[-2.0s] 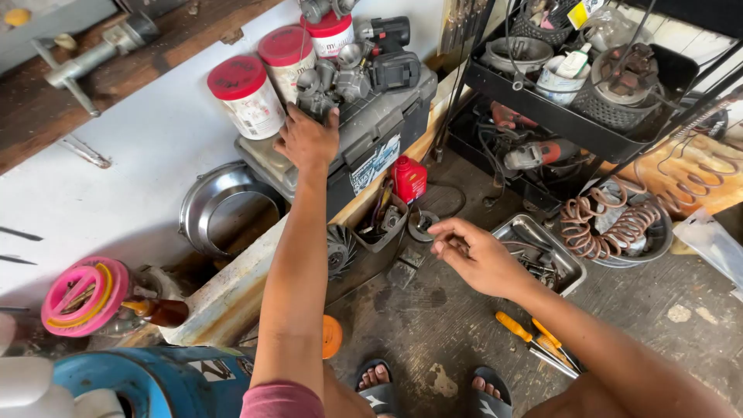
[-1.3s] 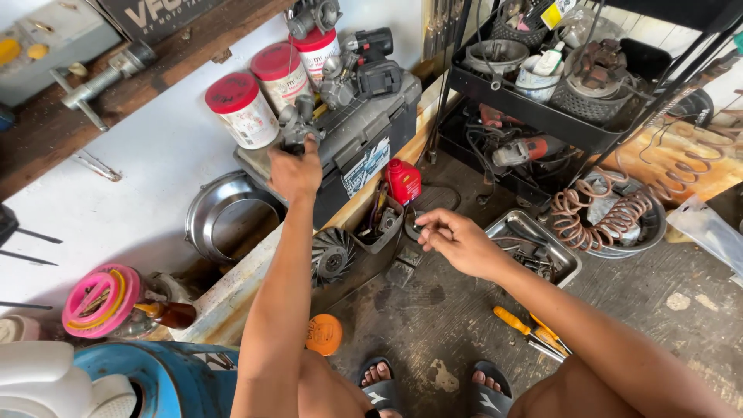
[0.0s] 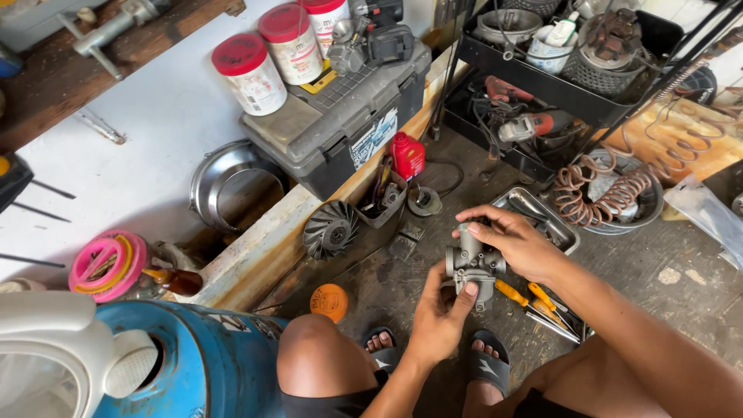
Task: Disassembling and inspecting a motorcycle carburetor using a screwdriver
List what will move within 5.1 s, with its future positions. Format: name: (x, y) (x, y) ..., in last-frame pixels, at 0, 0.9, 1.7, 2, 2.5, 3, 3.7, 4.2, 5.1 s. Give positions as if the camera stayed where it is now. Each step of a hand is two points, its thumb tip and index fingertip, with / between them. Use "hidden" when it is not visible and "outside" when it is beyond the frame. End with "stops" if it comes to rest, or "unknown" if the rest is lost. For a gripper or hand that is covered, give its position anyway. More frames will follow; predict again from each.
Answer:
grey metal carburetor: (474, 267) (456, 263) (454, 255) (453, 260) (458, 278) (466, 285) (465, 290) (470, 284) (476, 289)
short curved black tube: hidden (441, 232) hidden hidden (469, 235) (468, 245) (471, 252) (466, 247) (478, 254)
left hand: (473, 288)/(463, 263) (439, 293)/(457, 251) (466, 277)/(433, 259) (463, 278)/(424, 258) (484, 299)/(443, 266) (482, 296)/(452, 269) (483, 310)/(452, 279) (495, 298)/(453, 270) (479, 285)/(469, 265)
right hand: (473, 229)/(458, 220) (479, 252)/(454, 234) (480, 248)/(476, 225) (474, 253)/(474, 226) (470, 259)/(481, 230) (467, 250)/(496, 262) (472, 256)/(503, 270) (474, 249)/(491, 259) (486, 251)/(474, 245)

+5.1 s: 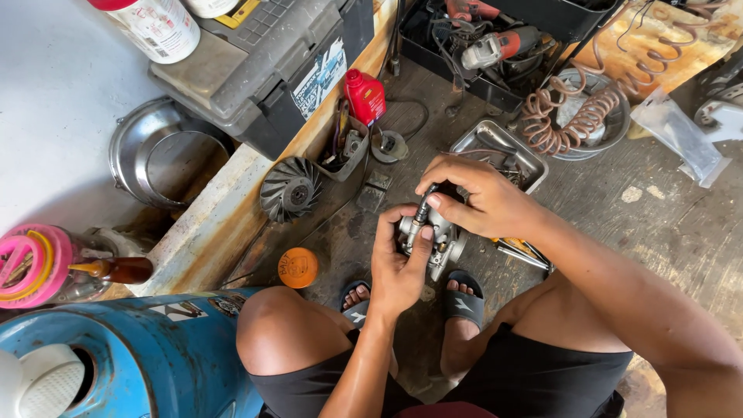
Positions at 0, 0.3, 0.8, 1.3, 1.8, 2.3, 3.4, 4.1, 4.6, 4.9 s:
grey metal carburetor: (431, 238) (431, 238) (429, 236) (437, 238) (438, 234) (436, 239) (444, 247) (451, 247) stops
short curved black tube: (427, 201) (428, 201) (426, 202) (446, 205) (446, 199) (447, 204) (448, 210) (457, 212) (458, 212) (461, 224)
left hand: (435, 233)/(422, 213) (431, 231)/(416, 215) (427, 229)/(414, 214) (442, 233)/(432, 220) (441, 225)/(433, 211) (440, 229)/(433, 214) (442, 249)/(434, 222) (435, 252)/(428, 242) (438, 255)/(428, 245) (432, 259)/(426, 251)
right hand: (435, 196)/(422, 191) (437, 196)/(424, 191) (436, 198)/(423, 193) (446, 218)/(437, 214) (449, 216)/(437, 206) (451, 219)/(433, 208) (456, 208)/(435, 211) (460, 207)/(439, 212) (466, 203)/(443, 214) (464, 225)/(441, 220)

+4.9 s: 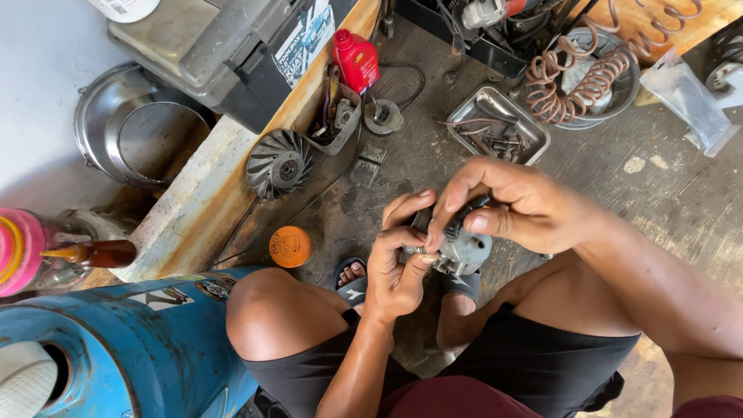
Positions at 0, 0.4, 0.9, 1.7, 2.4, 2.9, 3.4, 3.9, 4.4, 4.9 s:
grey metal carburetor: (453, 243) (445, 257) (442, 247) (436, 228) (435, 228) (438, 230) (443, 241) (440, 249) (443, 255) (425, 215)
short curved black tube: (467, 212) (461, 242) (444, 211) (442, 195) (452, 197) (456, 177) (449, 195) (443, 213) (442, 222) (431, 167)
left hand: (433, 250)/(427, 241) (436, 256)/(417, 250) (420, 250)/(416, 240) (417, 225)/(415, 221) (426, 226)/(423, 222) (424, 228)/(420, 220) (425, 241)/(423, 233) (420, 250)/(416, 242) (426, 257)/(423, 249) (394, 208)/(398, 198)
right hand: (470, 214)/(444, 208) (468, 256)/(479, 226) (452, 210)/(443, 197) (458, 193)/(463, 185) (451, 194)/(453, 195) (476, 160)/(468, 155) (467, 172)/(455, 166) (459, 198)/(452, 188) (460, 208)/(451, 199) (439, 154)/(438, 155)

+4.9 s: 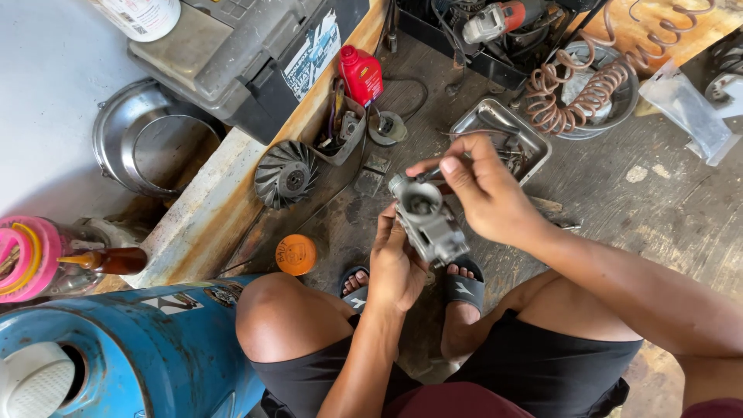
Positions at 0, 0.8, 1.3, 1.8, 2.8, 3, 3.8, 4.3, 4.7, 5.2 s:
grey metal carburetor: (427, 221) (400, 205) (424, 211) (403, 209) (426, 165) (417, 170) (445, 181) (448, 188) (438, 192) (420, 179)
short curved black tube: (432, 173) (431, 158) (436, 161) (563, 74) (439, 208) (435, 222) (443, 230) (433, 232) hidden hidden
left hand: (397, 214)/(400, 204) (389, 215)/(374, 202) (422, 221)/(394, 193) (395, 206)/(385, 197) (439, 173)/(401, 149) (431, 169)/(393, 154) (462, 206)/(432, 171) (459, 207)/(438, 182) (439, 192)/(420, 200) (432, 196)/(405, 191)
right hand: (439, 161)/(438, 162) (449, 152)/(443, 147) (458, 162)/(459, 150) (583, 84)/(574, 59) (446, 213)/(444, 218) (441, 229)/(443, 233) (446, 231)/(448, 233) (444, 230)/(443, 228) (484, 198)/(471, 184) (420, 203)/(434, 193)

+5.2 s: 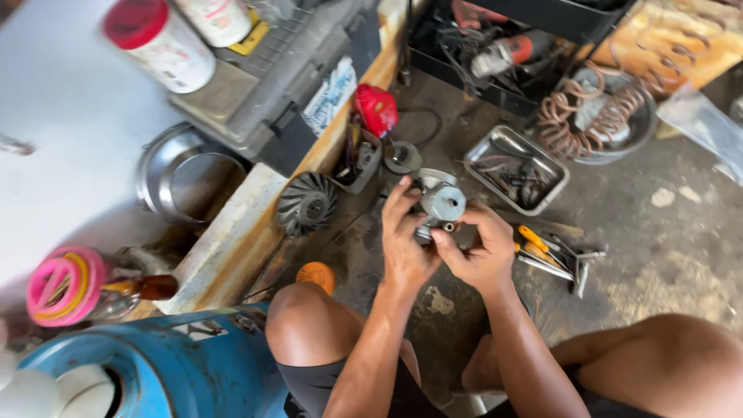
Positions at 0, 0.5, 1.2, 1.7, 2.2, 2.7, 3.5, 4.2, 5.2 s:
grey metal carburetor: (437, 206) (374, 173) (285, 133) (162, 143) (18, 104) (148, 370) (50, 313) hidden hidden
left hand: (448, 222)/(422, 217) (405, 184)/(343, 169) (354, 146)/(285, 145) (246, 165)/(172, 147) (144, 162)/(50, 116) (232, 409)/(120, 376) (155, 377)/(33, 315) unknown
right hand: (437, 228)/(450, 219) (393, 189)/(405, 184) (289, 128)/(294, 110) (170, 149)/(176, 111) outside/(36, 64) outside outside unknown

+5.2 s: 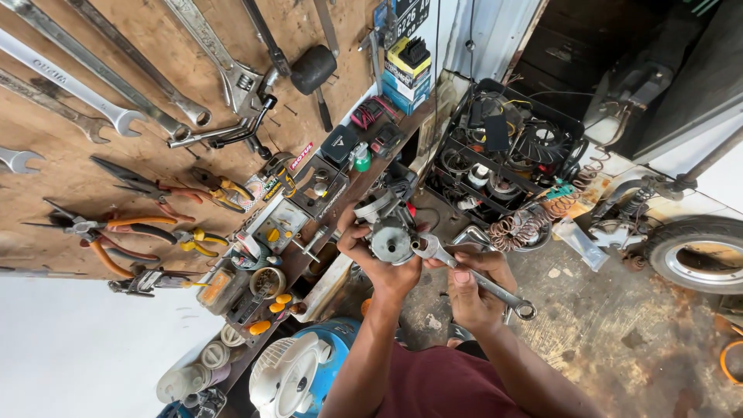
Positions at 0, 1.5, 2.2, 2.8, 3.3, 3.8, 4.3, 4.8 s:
grey metal carburetor: (389, 235) (421, 245) (427, 235) (427, 235) (431, 249) (428, 259) (430, 274) (430, 277)
silver combination wrench: (474, 276) (465, 281) (445, 238) (441, 236) (444, 250) (468, 236) (463, 263) (465, 277)
left hand: (424, 227)/(369, 234) (437, 259)/(412, 222) (445, 242)/(412, 226) (443, 245)/(412, 227) (447, 258)/(423, 238) (446, 271)/(420, 245) (453, 289)/(427, 265) (450, 290)/(422, 262)
right hand: (462, 272)/(458, 263) (461, 276)/(450, 274) (453, 244)/(443, 228) (433, 251)/(447, 235) (437, 264)/(451, 254) (457, 252)/(455, 248) (471, 269)/(461, 271) (450, 285)/(450, 279)

